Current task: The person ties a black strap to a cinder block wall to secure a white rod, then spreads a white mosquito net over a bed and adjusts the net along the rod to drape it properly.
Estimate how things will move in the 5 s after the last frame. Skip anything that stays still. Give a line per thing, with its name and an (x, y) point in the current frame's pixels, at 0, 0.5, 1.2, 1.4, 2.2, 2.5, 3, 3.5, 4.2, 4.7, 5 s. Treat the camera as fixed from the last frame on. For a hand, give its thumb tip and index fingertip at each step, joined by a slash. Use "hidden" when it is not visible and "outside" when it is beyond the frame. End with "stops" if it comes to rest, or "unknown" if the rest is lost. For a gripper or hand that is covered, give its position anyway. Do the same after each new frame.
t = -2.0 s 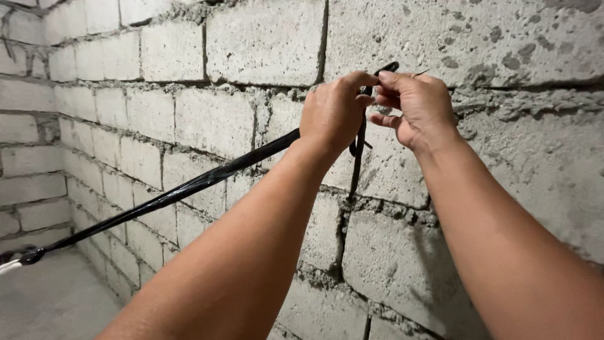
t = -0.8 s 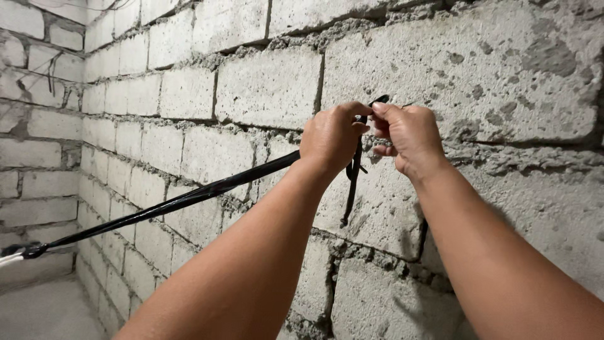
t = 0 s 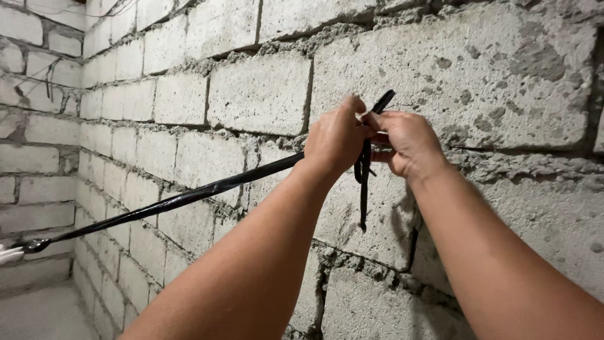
black strap tied to a white cord: (287, 162) (281, 161) (272, 163) (273, 160) (279, 175) (261, 200) (314, 214) (302, 245) (329, 236) (302, 247) (285, 259)
left hand: (371, 124)/(364, 109) (355, 121)/(354, 130) (344, 128)/(340, 136) (341, 121)/(339, 128) (359, 139)/(350, 147) (349, 139)/(340, 152) (340, 145)/(336, 152) (324, 165)/(324, 172) (317, 197)/(319, 197) (304, 214)/(305, 215) (296, 207)/(296, 207)
right hand: (373, 115)/(368, 117) (376, 102)/(373, 104) (388, 100)/(382, 102) (385, 95)/(379, 97) (362, 109)/(356, 113) (350, 138)/(349, 144) (338, 173)/(333, 178) (324, 202)/(318, 207) (315, 212)/(310, 221) (311, 212)/(311, 214) (307, 214)/(307, 218)

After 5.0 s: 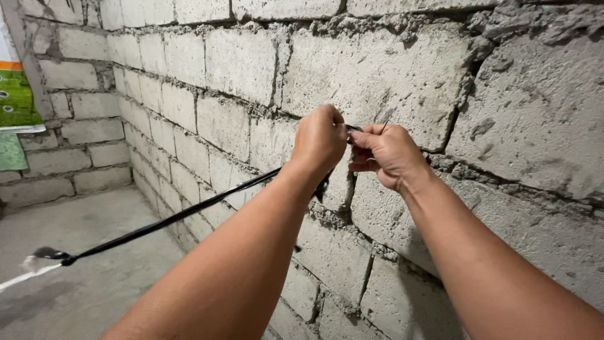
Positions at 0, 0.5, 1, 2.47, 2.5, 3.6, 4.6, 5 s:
black strap tied to a white cord: (323, 184) (324, 183) (351, 164) (349, 158) (349, 158) (346, 169) (362, 148) (371, 140)
left hand: (340, 124)/(340, 124) (338, 119)/(335, 125) (347, 131)/(345, 138) (349, 120)/(346, 120) (348, 119)/(346, 120) (357, 125)/(359, 118) (358, 133)/(352, 132) (366, 122)/(362, 121)
right hand: (354, 133)/(353, 139) (353, 131)/(346, 141) (365, 127)/(364, 131) (362, 121)/(358, 115) (361, 121)/(355, 116) (362, 121)/(354, 120) (386, 104)/(381, 109) (373, 129)/(365, 132)

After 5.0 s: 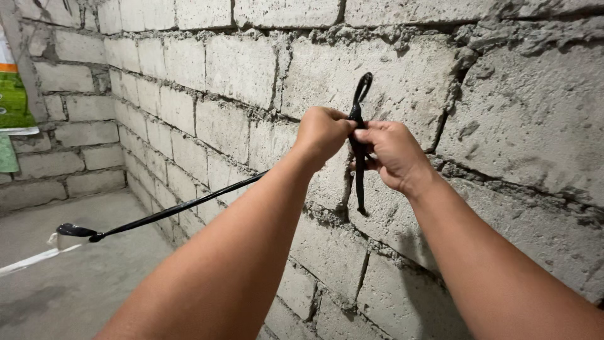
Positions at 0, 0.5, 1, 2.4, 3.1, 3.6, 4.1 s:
black strap tied to a white cord: (358, 142) (352, 153) (362, 130) (384, 90) (352, 85) (357, 84) (391, 64)
left hand: (352, 124)/(349, 124) (357, 119)/(357, 122) (367, 141)/(353, 153) (364, 108)/(366, 113) (312, 112)/(312, 106) (295, 113)/(291, 124) (339, 90)/(338, 109)
right hand: (359, 132)/(351, 134) (343, 128)/(339, 135) (375, 117)/(372, 120) (423, 57)/(411, 62) (434, 31)/(419, 36) (444, 26)/(427, 31) outside

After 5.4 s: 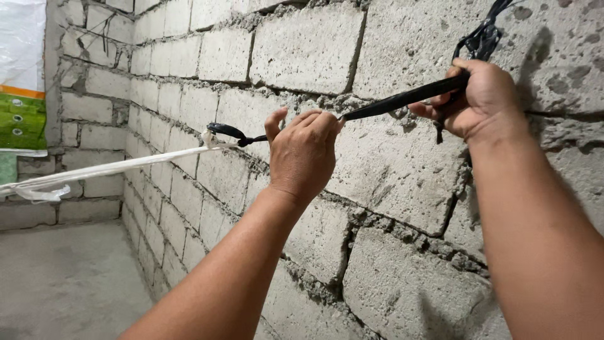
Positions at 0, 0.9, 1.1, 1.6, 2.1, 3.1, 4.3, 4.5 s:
black strap tied to a white cord: (382, 106) (387, 83) (388, 78) (385, 68) (389, 51) (376, 39) (378, 34) (379, 34)
left hand: (335, 120)/(335, 132) (346, 92)/(340, 106) (347, 88)/(341, 102) (344, 77)/(339, 93) (343, 60)/(343, 77) (333, 49)/(333, 65) (332, 44)/(336, 60) (334, 45)/(338, 60)
right hand: (456, 60)/(456, 70) (460, 43)/(459, 55) (459, 42)/(460, 52) (455, 32)/(456, 43) (463, 14)/(461, 24) (443, 10)/(440, 16) (457, 8)/(444, 16) (459, 7)/(445, 14)

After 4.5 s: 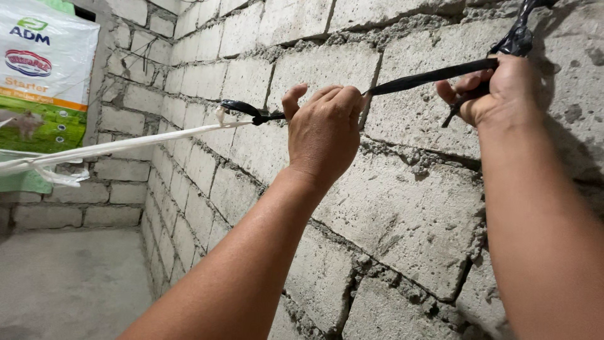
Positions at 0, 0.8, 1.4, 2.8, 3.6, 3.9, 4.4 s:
black strap tied to a white cord: (408, 83) (410, 85) (411, 88) (417, 85) (425, 80) (431, 81) (434, 105)
left hand: (356, 97)/(360, 112) (365, 99)/(359, 118) (364, 100)/(360, 118) (370, 99)/(367, 117) (372, 97)/(373, 111) (375, 100)/(373, 116) (385, 116)/(380, 132)
right hand: (499, 57)/(483, 64) (501, 60)/(486, 70) (491, 69)/(480, 76) (507, 49)/(494, 68) (514, 66)/(506, 65) (516, 63)/(517, 66) (487, 109)/(476, 98)

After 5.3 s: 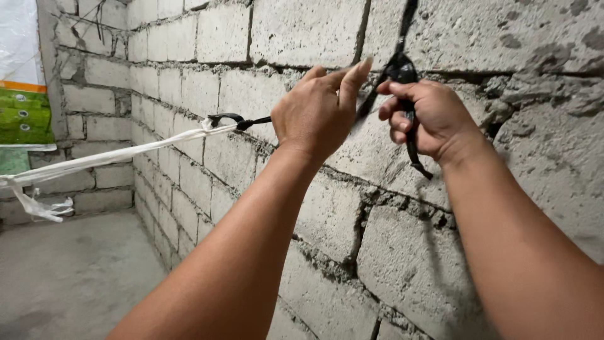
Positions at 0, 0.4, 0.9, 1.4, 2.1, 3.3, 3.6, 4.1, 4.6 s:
black strap tied to a white cord: (370, 100) (361, 103) (343, 133) (332, 143) (317, 160) (325, 163) (326, 167) (335, 156) (348, 141)
left hand: (362, 72)/(352, 80) (353, 85)/(344, 81) (346, 107)/(341, 116) (339, 102)/(341, 108) (322, 110)/(320, 123) (334, 119)/(326, 129) (332, 121)/(329, 129) (346, 120)/(339, 136) (342, 125)/(336, 134)
right hand: (398, 84)/(385, 90) (370, 116)/(355, 127) (360, 104)/(350, 112) (353, 99)/(347, 100) (354, 107)/(349, 118) (341, 114)/(338, 119) (346, 108)/(341, 113) (360, 98)/(356, 107) (371, 95)/(368, 106)

